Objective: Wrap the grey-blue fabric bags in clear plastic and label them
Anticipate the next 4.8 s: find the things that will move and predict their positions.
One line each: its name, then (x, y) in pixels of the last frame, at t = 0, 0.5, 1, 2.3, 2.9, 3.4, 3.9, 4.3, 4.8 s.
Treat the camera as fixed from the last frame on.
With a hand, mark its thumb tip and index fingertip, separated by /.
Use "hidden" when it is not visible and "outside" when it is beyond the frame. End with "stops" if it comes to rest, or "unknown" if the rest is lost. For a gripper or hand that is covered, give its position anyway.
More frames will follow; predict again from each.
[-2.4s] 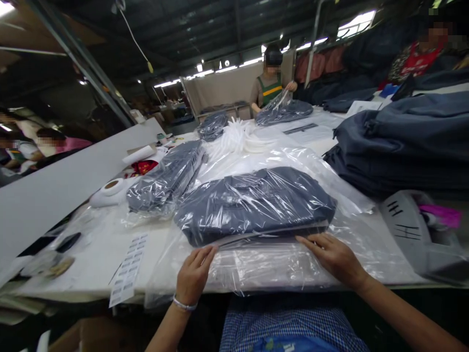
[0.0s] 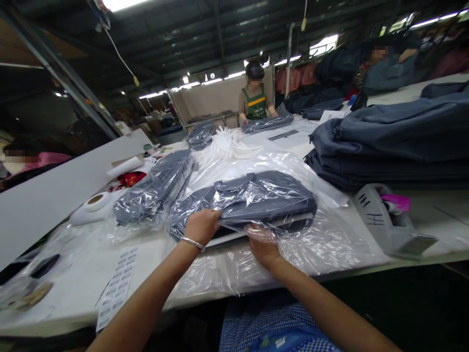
grey-blue fabric bag in clear plastic wrap: (244, 205) (244, 207) (243, 207) (243, 205) (238, 207) (244, 205) (242, 206) (242, 207) (225, 210)
left hand: (218, 222)/(219, 218) (220, 237)/(223, 229) (225, 245)/(228, 235) (208, 238)/(210, 224) (221, 247)/(218, 226) (220, 250)/(219, 226) unknown

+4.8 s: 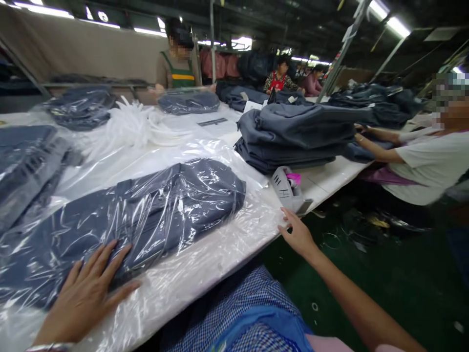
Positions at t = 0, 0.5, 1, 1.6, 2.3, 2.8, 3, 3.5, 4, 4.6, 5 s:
grey-blue fabric bag in clear plastic wrap: (139, 220) (140, 219) (163, 213) (177, 209) (185, 207) (184, 206) (185, 207) (177, 208) (172, 210) (155, 218) (150, 219)
left hand: (135, 278)/(129, 245) (134, 276)/(129, 245) (141, 278)/(132, 245) (139, 284)/(130, 251) outside outside outside outside (130, 279)/(146, 248) (109, 287)/(140, 255) (115, 286)/(139, 258)
right hand: (281, 224)/(282, 207) (293, 215)/(290, 213) (236, 220)/(230, 206) (168, 255)/(152, 234) (167, 253)/(152, 234) (168, 253)/(152, 234) (168, 253)/(151, 235) (167, 254)/(150, 234) (175, 262)/(153, 240) (242, 207)/(227, 199) (249, 206)/(231, 204)

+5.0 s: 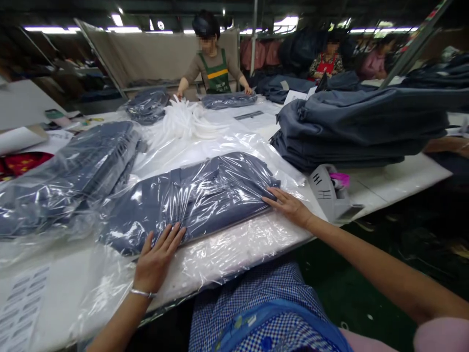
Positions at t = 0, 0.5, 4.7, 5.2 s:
grey-blue fabric bag in clear plastic wrap: (194, 200) (195, 202) (187, 203) (184, 203)
left hand: (168, 247)/(185, 230) (170, 247)/(185, 230) (148, 223)/(149, 227) unknown
right hand: (281, 201)/(264, 197) (269, 260)/(263, 254) (270, 168)/(266, 165) (257, 181)/(260, 180)

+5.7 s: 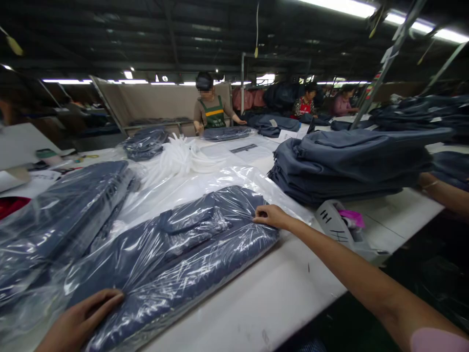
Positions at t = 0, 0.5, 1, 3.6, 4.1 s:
grey-blue fabric bag in clear plastic wrap: (180, 254) (197, 250) (200, 244) hidden (177, 255)
right hand: (254, 221)/(259, 220) (253, 222)/(256, 217) (252, 222)/(256, 218) (388, 279)/(388, 283) (299, 244)/(300, 244)

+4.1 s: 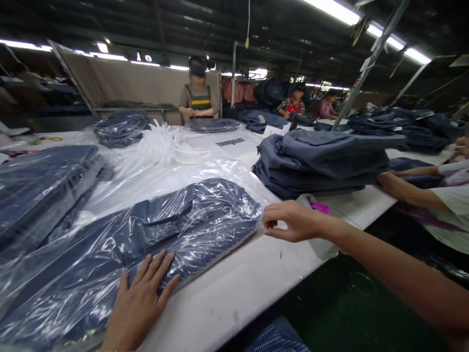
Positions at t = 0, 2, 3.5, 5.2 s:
right hand: (269, 232)/(271, 232) (231, 292)/(240, 279) (231, 215)/(232, 205) (356, 246)/(347, 243)

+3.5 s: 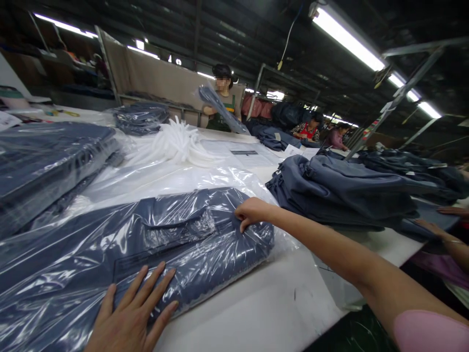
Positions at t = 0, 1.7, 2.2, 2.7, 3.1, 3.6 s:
grey-blue fabric bag in clear plastic wrap: (147, 252) hidden hidden (164, 253) (176, 253) (174, 252)
right hand: (242, 233)/(245, 221) (398, 310)/(382, 301) (368, 322)/(358, 316) (333, 334)/(321, 332) (139, 302)/(147, 299) (94, 291)/(113, 261)

